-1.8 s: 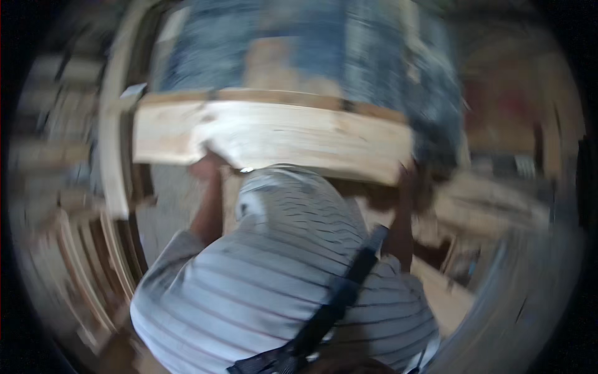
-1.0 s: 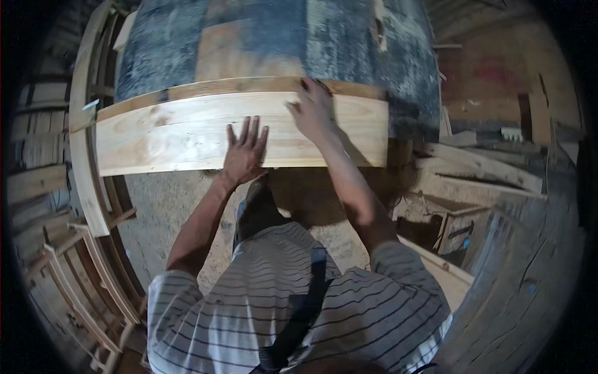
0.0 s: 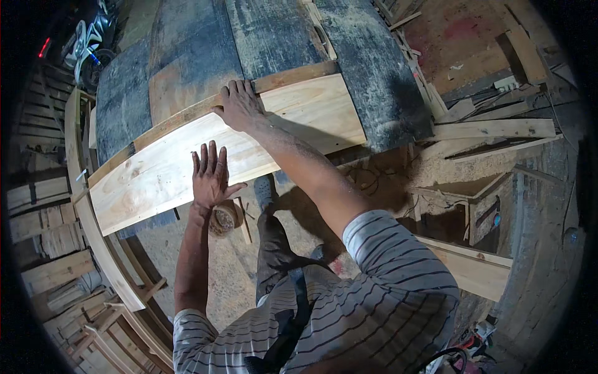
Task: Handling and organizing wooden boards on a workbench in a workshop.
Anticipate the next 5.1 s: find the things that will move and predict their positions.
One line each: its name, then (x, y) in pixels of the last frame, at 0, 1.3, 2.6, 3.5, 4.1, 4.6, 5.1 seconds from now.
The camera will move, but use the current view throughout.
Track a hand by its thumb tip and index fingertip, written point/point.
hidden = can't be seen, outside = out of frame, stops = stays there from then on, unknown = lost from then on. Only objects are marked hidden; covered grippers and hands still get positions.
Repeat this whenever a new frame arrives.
pale pine board: (227, 151) (220, 99) (213, 68) (200, 68) (156, 166) (161, 217) (168, 189)
plywood saw sled with wooden fence: (192, 56) (192, 26) (192, 8) (190, 10) (192, 14) (194, 15) (192, 21)
left hand: (244, 184)/(222, 146) (224, 130)/(207, 95) (215, 93)/(200, 64) (196, 91)/(203, 65) (140, 185)/(150, 160) (140, 248)/(145, 223) (127, 254)/(127, 222)
right hand: (214, 109)/(227, 89) (203, 63)/(216, 49) (200, 36)/(212, 23) (204, 33)/(215, 19) (208, 37)/(215, 24) (206, 35)/(210, 21) (212, 42)/(215, 29)

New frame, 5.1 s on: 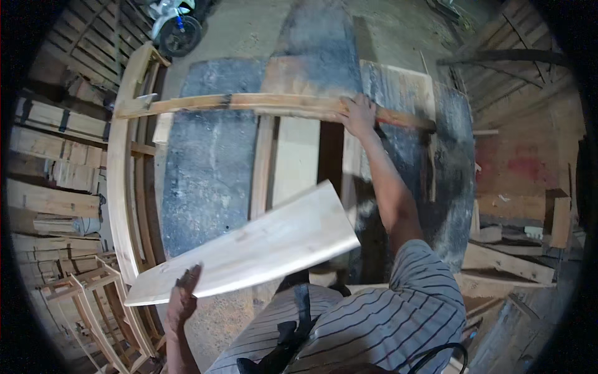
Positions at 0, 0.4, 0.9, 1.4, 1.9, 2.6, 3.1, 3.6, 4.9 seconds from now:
pale pine board: (250, 252) (191, 196) (146, 208) (115, 246) (151, 342) (221, 343) (324, 261) (338, 240) (287, 234)
plywood saw sled with wooden fence: (313, 61) (313, 79) (314, 87) (309, 134) (309, 192) (315, 178) stops
left hand: (190, 294)/(200, 268) (167, 282)/(161, 260) (187, 311)/(180, 298) (170, 323)/(145, 302) outside unknown
right hand: (335, 115)/(343, 99) (334, 142)/(341, 123) (330, 161)/(338, 141) (324, 220)/(332, 201) (317, 292)/(323, 277) (367, 341)/(384, 316) (451, 272)/(455, 268) (456, 244)/(459, 240) (430, 257)/(432, 248)

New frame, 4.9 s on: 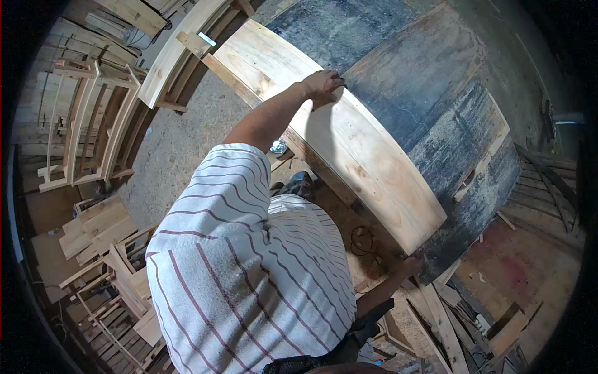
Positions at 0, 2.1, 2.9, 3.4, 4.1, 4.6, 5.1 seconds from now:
pale pine board: (336, 131) (386, 140) (404, 114) (416, 101) (417, 88) (417, 89) (451, 45)
plywood saw sled with wooden fence: (406, 93) (414, 91) (437, 68) (442, 59) (443, 52) (450, 49) (420, 74)
right hand: (417, 251)/(420, 248) (384, 165)/(396, 165) (407, 141)/(417, 142) (422, 126)/(430, 129) (404, 91)/(419, 93) (402, 94)/(420, 96) (397, 91)/(403, 100)

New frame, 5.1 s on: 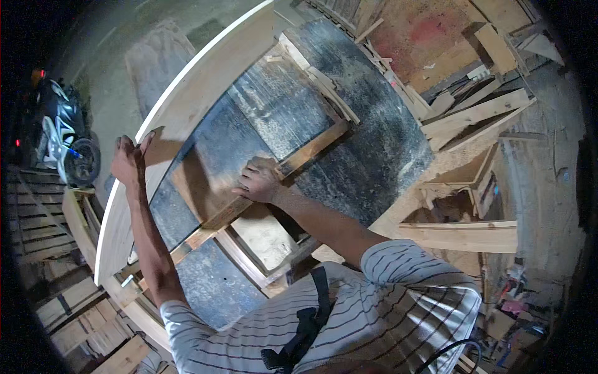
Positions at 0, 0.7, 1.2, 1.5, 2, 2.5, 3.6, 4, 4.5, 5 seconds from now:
pale pine board: (178, 117) (217, 102) (439, 279) (475, 296) (485, 273) (476, 243) hidden hidden hidden hidden
plywood saw sled with wooden fence: (213, 150) (269, 221) (262, 201) (262, 201) (262, 201) (262, 201) (262, 201) (262, 201) (262, 201) (261, 238)
left hand: (148, 135)/(129, 150) (149, 353)/(133, 335) (413, 326)/(391, 333) (439, 306)/(428, 298) (411, 254)/(407, 251) (327, 260)/(321, 258) (408, 261)/(404, 264) (396, 251)/(389, 248) (343, 269)/(343, 270) (260, 322)/(266, 313)
right hand: (234, 191)/(244, 183) (314, 242)/(314, 236) (533, 245)/(533, 238) (535, 310)/(536, 303) (514, 281)/(517, 285) (505, 232)/(517, 230) (461, 79)/(461, 77) (445, 105)/(439, 101) (372, 238)/(360, 234) (339, 261)/(335, 251)

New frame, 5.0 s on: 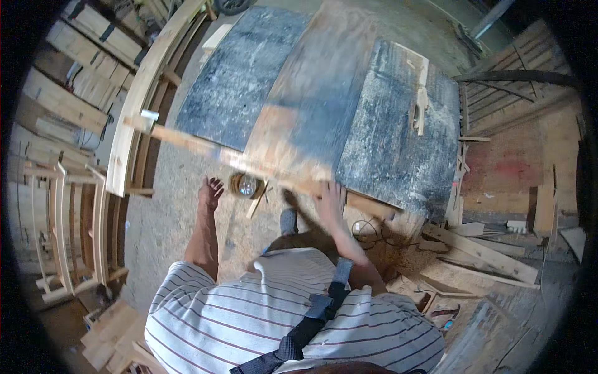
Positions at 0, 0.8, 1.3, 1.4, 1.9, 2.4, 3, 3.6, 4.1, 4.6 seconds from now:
plywood saw sled with wooden fence: (304, 108) (332, 161) (379, 178) (377, 173) (335, 167) (307, 114) (325, 87) (358, 126) stops
left hand: (204, 176)/(215, 178) (178, 216)/(205, 204) (303, 199)/(317, 202) (299, 196)/(311, 196) (237, 227)/(247, 226) (229, 179)/(240, 185) (237, 137)/(251, 147) (293, 179)/(294, 184) outside outside
right hand: (314, 196)/(322, 183) (317, 236)/(334, 202) (495, 299)/(496, 275) (488, 296)/(487, 273) (412, 292)/(406, 278) (407, 248)/(395, 232) (410, 204)/(393, 201) (316, 269)/(321, 267) (305, 330)/(303, 328) (314, 357)/(314, 355)

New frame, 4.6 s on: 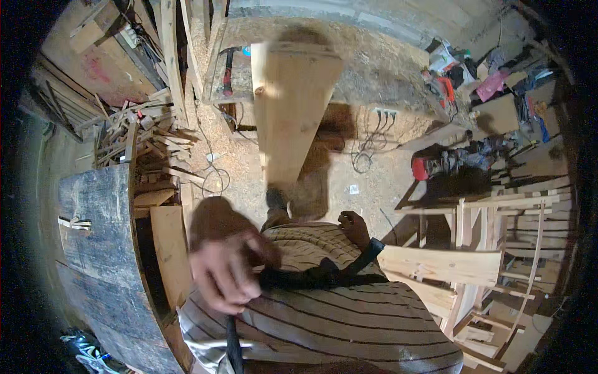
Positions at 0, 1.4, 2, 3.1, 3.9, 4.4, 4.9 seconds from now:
pale pine board: (292, 108) (291, 140) (342, 201) (339, 178) (320, 182) (329, 180) (333, 136)
pale pine board: hidden (286, 106) (385, 218) (328, 182) (299, 164) (288, 163) (291, 162)
left hand: (215, 306)/(234, 309) (270, 159)/(245, 138) (375, 233)/(367, 204) (338, 200)/(309, 194) (282, 187)/(266, 179) (271, 176)/(263, 172) (275, 178)/(267, 174)
right hand: (339, 218)/(340, 215) (319, 129)/(314, 100) (392, 189)/(371, 175) (352, 169)/(325, 148) (346, 175)/(332, 151) (362, 171)/(355, 147) (366, 116)/(369, 103)

